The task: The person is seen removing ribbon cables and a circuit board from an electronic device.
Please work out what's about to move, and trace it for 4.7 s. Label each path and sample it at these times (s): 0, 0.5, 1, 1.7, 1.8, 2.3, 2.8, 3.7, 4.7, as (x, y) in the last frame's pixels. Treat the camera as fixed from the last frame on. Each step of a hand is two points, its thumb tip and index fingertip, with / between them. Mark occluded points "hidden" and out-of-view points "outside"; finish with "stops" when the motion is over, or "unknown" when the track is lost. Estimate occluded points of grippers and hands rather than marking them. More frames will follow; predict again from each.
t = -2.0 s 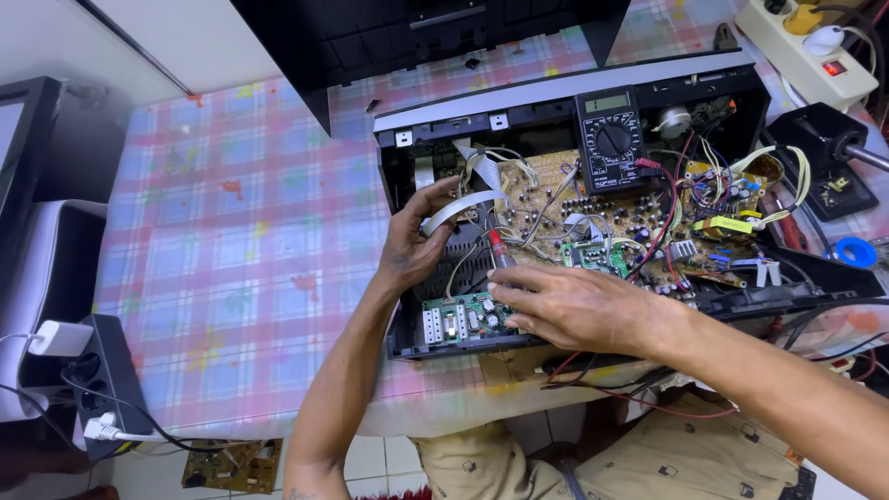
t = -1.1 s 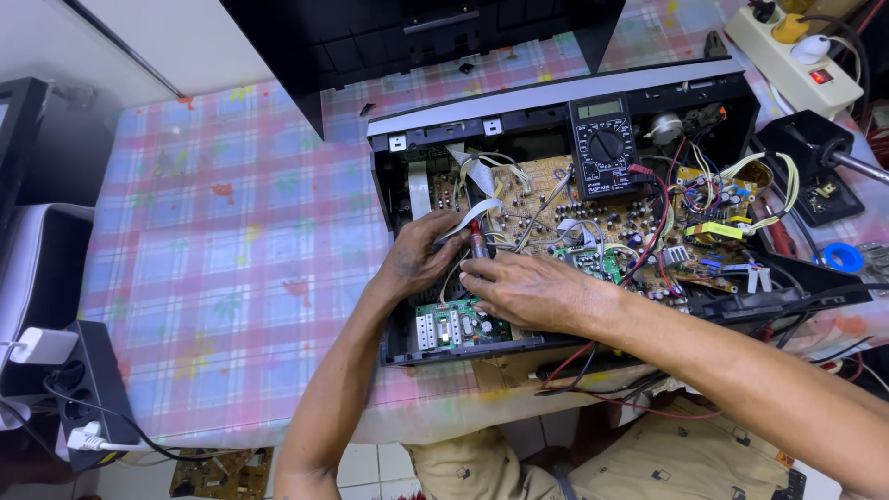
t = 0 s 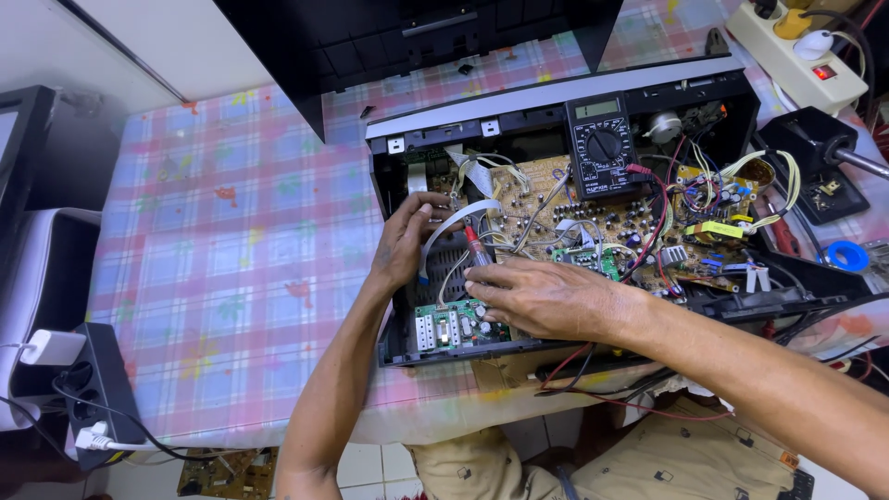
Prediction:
screwdriver with clear handle and red collar: (469, 233) (460, 245) (458, 248) (459, 251) (459, 251) (458, 251) (458, 250) (459, 251) (465, 245)
left hand: (424, 206)/(449, 198) (427, 207)/(438, 189) (426, 207)/(445, 196) (425, 206)/(444, 198) (426, 206)/(443, 198) (426, 207)/(444, 200) (425, 207)/(444, 201) (423, 206)/(444, 200) (442, 213)/(450, 180)
right hand: (485, 314)/(461, 285) (485, 330)/(457, 304) (485, 334)/(457, 308) (485, 333)/(455, 309) (484, 334)/(456, 309) (485, 332)/(458, 309) (485, 333)/(458, 309) (485, 334)/(459, 311) (486, 331)/(454, 305)

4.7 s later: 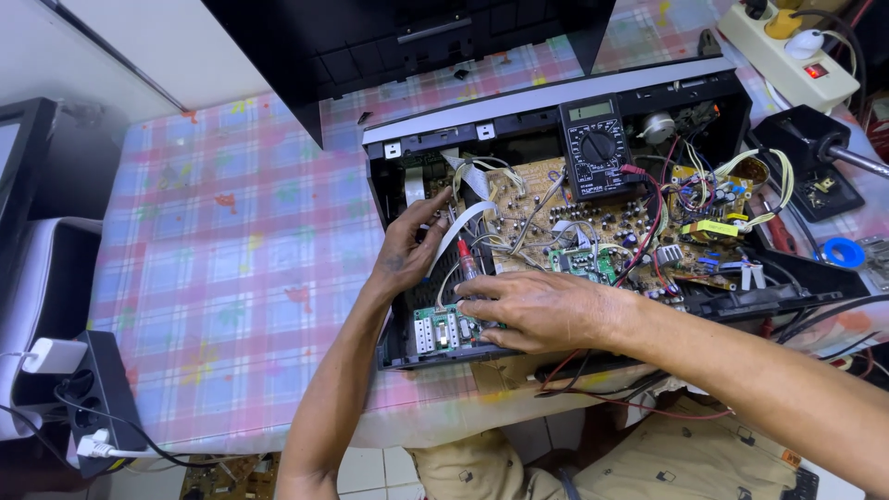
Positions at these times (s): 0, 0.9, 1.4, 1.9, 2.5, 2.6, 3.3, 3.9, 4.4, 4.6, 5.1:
screwdriver with clear handle and red collar: (463, 249) (470, 248) (471, 235) (471, 243) (469, 236) (470, 234) (467, 220) stops
white ribbon cable with blue tip: (454, 229) (467, 237) (465, 237) (464, 237) (462, 238) (461, 237) (455, 242) (460, 247) stops
left hand: (439, 217)/(447, 185) (452, 238)/(451, 188) (450, 236)/(441, 184) (453, 233)/(457, 216) (456, 235)/(469, 224) (456, 238)/(474, 230) (448, 235)/(470, 233) (451, 238)/(462, 211) (453, 240)/(466, 216) stops
right hand: (484, 334)/(453, 309) (470, 328)/(468, 311) (479, 310)/(466, 290) (479, 319)/(468, 302) (469, 313)/(464, 296) (468, 311)/(461, 293) (467, 293)/(465, 277) (470, 293)/(465, 280) (472, 296)/(472, 283) stops

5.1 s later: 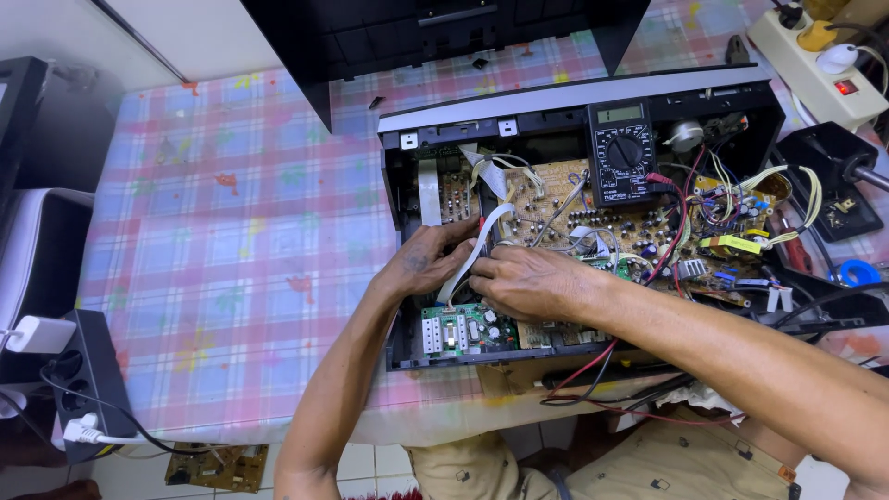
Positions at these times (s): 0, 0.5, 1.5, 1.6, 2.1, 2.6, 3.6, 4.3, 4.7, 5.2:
right hand: (483, 297)/(484, 284) (484, 295)/(483, 283) (482, 290)/(481, 278) (481, 288)/(481, 277) (484, 288)/(482, 277) (484, 287)/(478, 275) (494, 279)/(473, 283) (498, 274)/(474, 278) (494, 273)/(473, 279) (499, 273)/(465, 283)

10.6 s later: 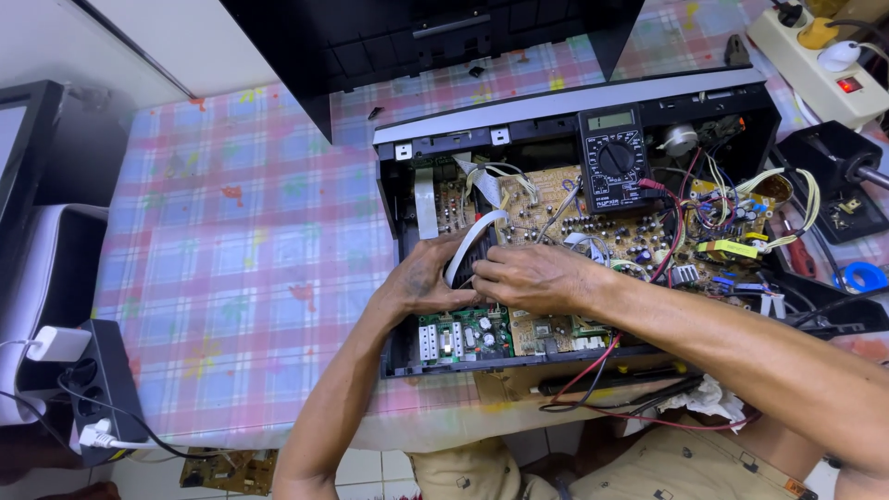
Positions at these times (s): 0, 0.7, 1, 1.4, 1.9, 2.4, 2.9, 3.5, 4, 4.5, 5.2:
left hand: (489, 297)/(488, 230) (488, 300)/(485, 226) (487, 301)/(487, 230) (483, 296)/(486, 223) (484, 296)/(484, 223) (482, 294)/(485, 225) (484, 296)/(492, 229) (474, 286)/(493, 233) (480, 291)/(494, 238) (483, 292)/(493, 237) (478, 280)/(488, 232)
right hand: (497, 284)/(484, 283) (502, 276)/(472, 281) (495, 285)/(481, 283) (497, 274)/(476, 277) (501, 283)/(475, 282) (496, 280)/(479, 279) (494, 275)/(478, 278) (499, 268)/(473, 277) (506, 271)/(476, 280) (495, 266)/(469, 276) (494, 280)/(471, 273)

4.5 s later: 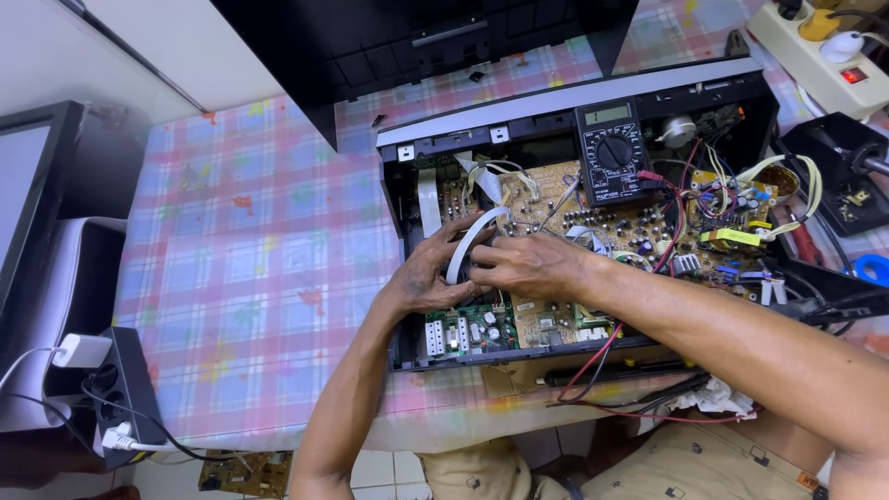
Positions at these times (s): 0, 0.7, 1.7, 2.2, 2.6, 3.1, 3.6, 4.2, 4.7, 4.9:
screwdriver with clear handle and red collar: hidden hidden hidden hidden hidden hidden hidden (361, 225) (354, 235) (366, 246)
white ribbon cable with blue tip: (465, 236) (464, 234) (470, 237) (466, 235) (463, 236) (466, 237) (447, 231) (451, 241) stops
left hand: (485, 286)/(494, 232) (480, 274)/(489, 227) (479, 279)/(497, 232) (479, 276)/(490, 222) (483, 281)/(487, 229) (481, 277)/(490, 238) (445, 331)/(468, 236) (273, 251)/(304, 222) (362, 195)/(354, 187) (368, 212)/(358, 193)
right hand: (497, 262)/(472, 273) (497, 275)/(474, 269) (483, 275)/(476, 268) (482, 276)/(475, 268) (487, 280)/(478, 276) (483, 277)/(473, 272) (478, 290)/(439, 260) (491, 229)/(472, 210) (484, 231)/(481, 220) (487, 232)/(485, 221)

